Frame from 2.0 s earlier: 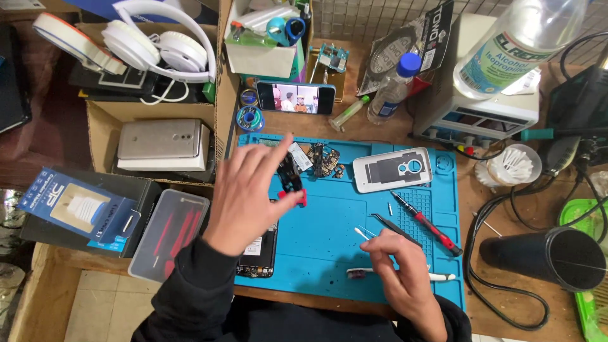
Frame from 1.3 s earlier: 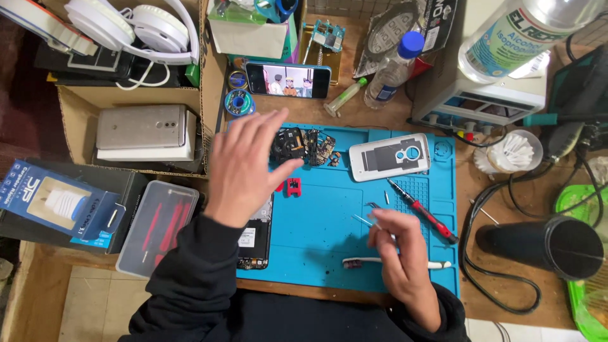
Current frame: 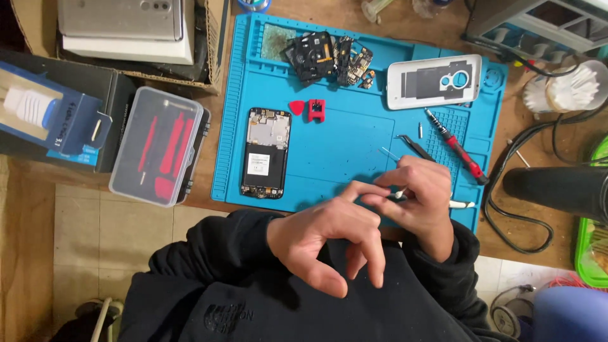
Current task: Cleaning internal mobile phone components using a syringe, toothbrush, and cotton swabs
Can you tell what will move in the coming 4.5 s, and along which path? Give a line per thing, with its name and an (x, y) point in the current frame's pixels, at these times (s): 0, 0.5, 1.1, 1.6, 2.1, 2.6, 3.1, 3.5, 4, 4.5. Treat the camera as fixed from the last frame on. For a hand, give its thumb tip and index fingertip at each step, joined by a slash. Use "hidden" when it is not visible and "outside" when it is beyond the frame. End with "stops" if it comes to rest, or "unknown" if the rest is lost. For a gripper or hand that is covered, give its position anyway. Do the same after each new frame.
opened smartphone body: (266, 154) (266, 154) (266, 154) (266, 154) (266, 154) (274, 155) (275, 159) (280, 159) (299, 177) (325, 178)
white cotton swab: (388, 198) (390, 195) (398, 194) (409, 187) (401, 179) (398, 186) (390, 186) (388, 186) (385, 177) (375, 186)
left hand: (345, 291)/(374, 282) (385, 290)/(401, 274) (387, 297)/(404, 272) (358, 184)/(348, 150) (292, 159)/(277, 87) (284, 148)/(272, 78) (286, 162)/(278, 84) (289, 161)/(286, 87) (310, 196)/(326, 118) (337, 200)/(349, 122)
right hand: (363, 200)/(378, 184) (365, 188)/(374, 191) (359, 192)/(378, 187) (396, 167)/(386, 175) (396, 171)/(378, 167) (397, 175)/(375, 173) (387, 173)/(371, 173) (388, 176)/(369, 174) (366, 174)/(376, 179) (349, 185)/(372, 191)

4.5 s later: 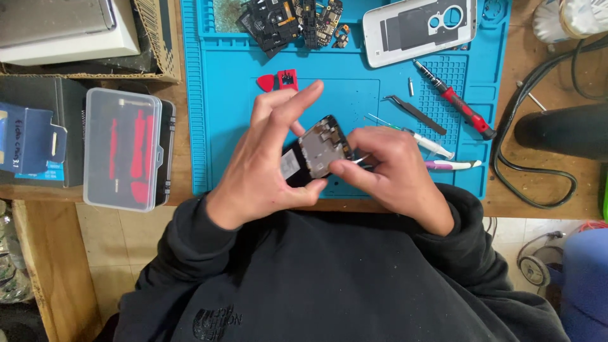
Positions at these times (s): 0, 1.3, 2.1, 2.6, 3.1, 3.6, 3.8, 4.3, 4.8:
opened smartphone body: (302, 160) (368, 159) (365, 152) (364, 158) (367, 140) (380, 148) (395, 145) (406, 143) (419, 143)
white cotton swab: (362, 160) (398, 160) (392, 168) (403, 166) (413, 146) (412, 140) (399, 153) (395, 156) (389, 162)
left hand: (321, 181)/(317, 91) (340, 162)/(377, 166) (343, 155)/(362, 151) (318, 162)/(375, 166) (293, 132)/(368, 114) (298, 155)/(357, 116) (293, 165)/(355, 122) (309, 192)/(352, 129) (322, 203)/(362, 134)
right hand: (332, 163)/(360, 166) (369, 163)/(378, 153) (366, 176)/(368, 160) (369, 164)/(384, 163) (420, 137)/(412, 146) (424, 138)/(412, 144) (390, 154)/(392, 150) (372, 156)/(388, 151) (368, 157)/(382, 151)

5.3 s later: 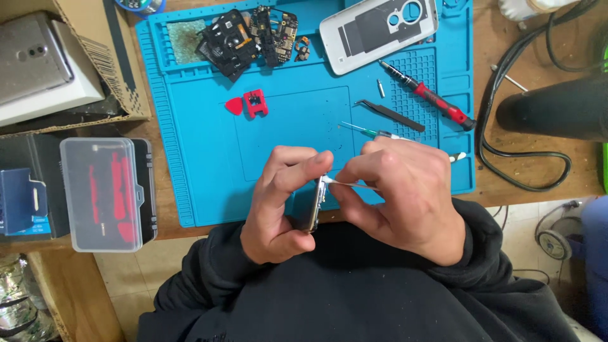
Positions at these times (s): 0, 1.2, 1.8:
left hand: (305, 247)/(325, 161) (299, 252)/(309, 157) (323, 259)/(312, 168)
right hand: (335, 178)/(348, 177) (326, 188)/(335, 183) (334, 198)/(341, 193)

